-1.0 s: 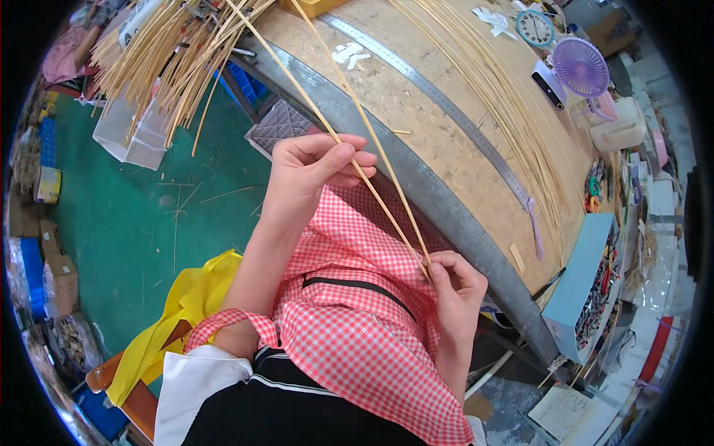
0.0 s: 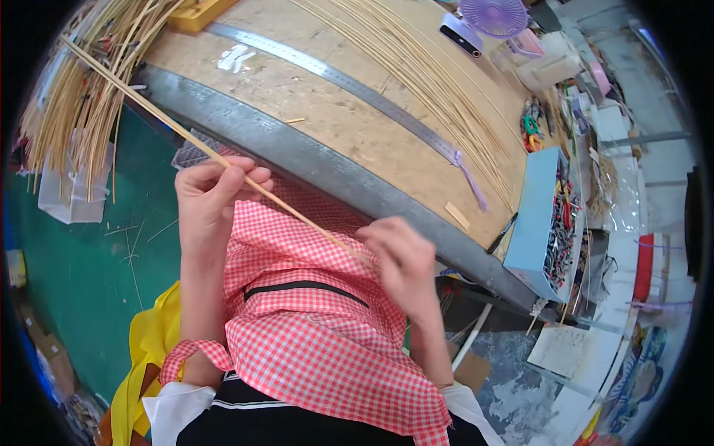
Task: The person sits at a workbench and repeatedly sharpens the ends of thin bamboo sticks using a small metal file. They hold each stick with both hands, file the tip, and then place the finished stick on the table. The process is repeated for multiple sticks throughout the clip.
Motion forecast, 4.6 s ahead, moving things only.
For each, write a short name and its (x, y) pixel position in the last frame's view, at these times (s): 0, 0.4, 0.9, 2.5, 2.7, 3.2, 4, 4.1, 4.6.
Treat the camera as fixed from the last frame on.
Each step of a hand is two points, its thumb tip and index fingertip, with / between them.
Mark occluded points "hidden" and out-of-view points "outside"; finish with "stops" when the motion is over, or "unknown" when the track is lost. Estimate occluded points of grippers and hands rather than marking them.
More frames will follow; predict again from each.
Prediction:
bunch of thin bamboo sticks: (212, 154) (226, 161) (231, 157) (223, 134) (231, 130) (472, 161) (567, 154) (560, 159) (542, 121)
left hand: (237, 167)/(250, 162) (250, 175)/(260, 173) (260, 178)/(269, 175) (267, 176)/(278, 171) (272, 177)/(281, 171) (382, 194)/(392, 148) (421, 189)/(431, 175) (411, 187)/(420, 176) (386, 184)/(390, 167)
right hand: (378, 242)/(374, 232) (464, 140)/(466, 139) (466, 143)/(469, 141) (342, 263)/(342, 254) (341, 266)/(342, 257) (431, 211)/(432, 204) (479, 164)/(481, 158) (461, 170)/(464, 165) (444, 146)/(442, 156)

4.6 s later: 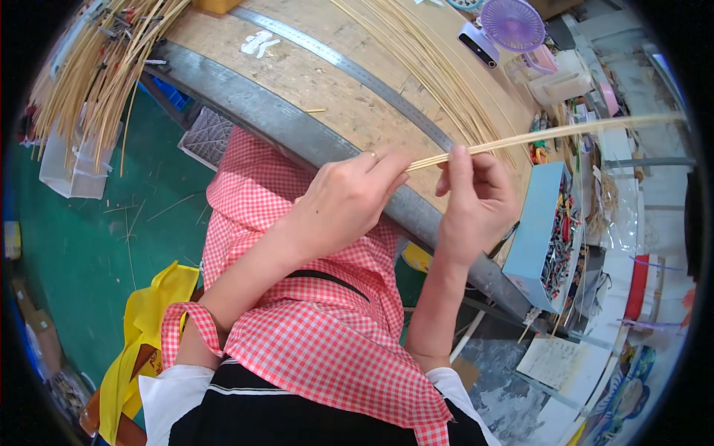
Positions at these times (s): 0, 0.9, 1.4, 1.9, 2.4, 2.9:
bunch of thin bamboo sticks: (552, 133) (488, 107) (486, 117) stops
left hand: (402, 179)/(408, 163) (335, 190)/(339, 196) (340, 192)/(344, 198) stops
right hand: (459, 147)/(457, 156) (541, 256)/(544, 253) (537, 257)/(540, 255) (535, 258)/(539, 254) (537, 257)/(542, 257) (558, 259)/(559, 261)

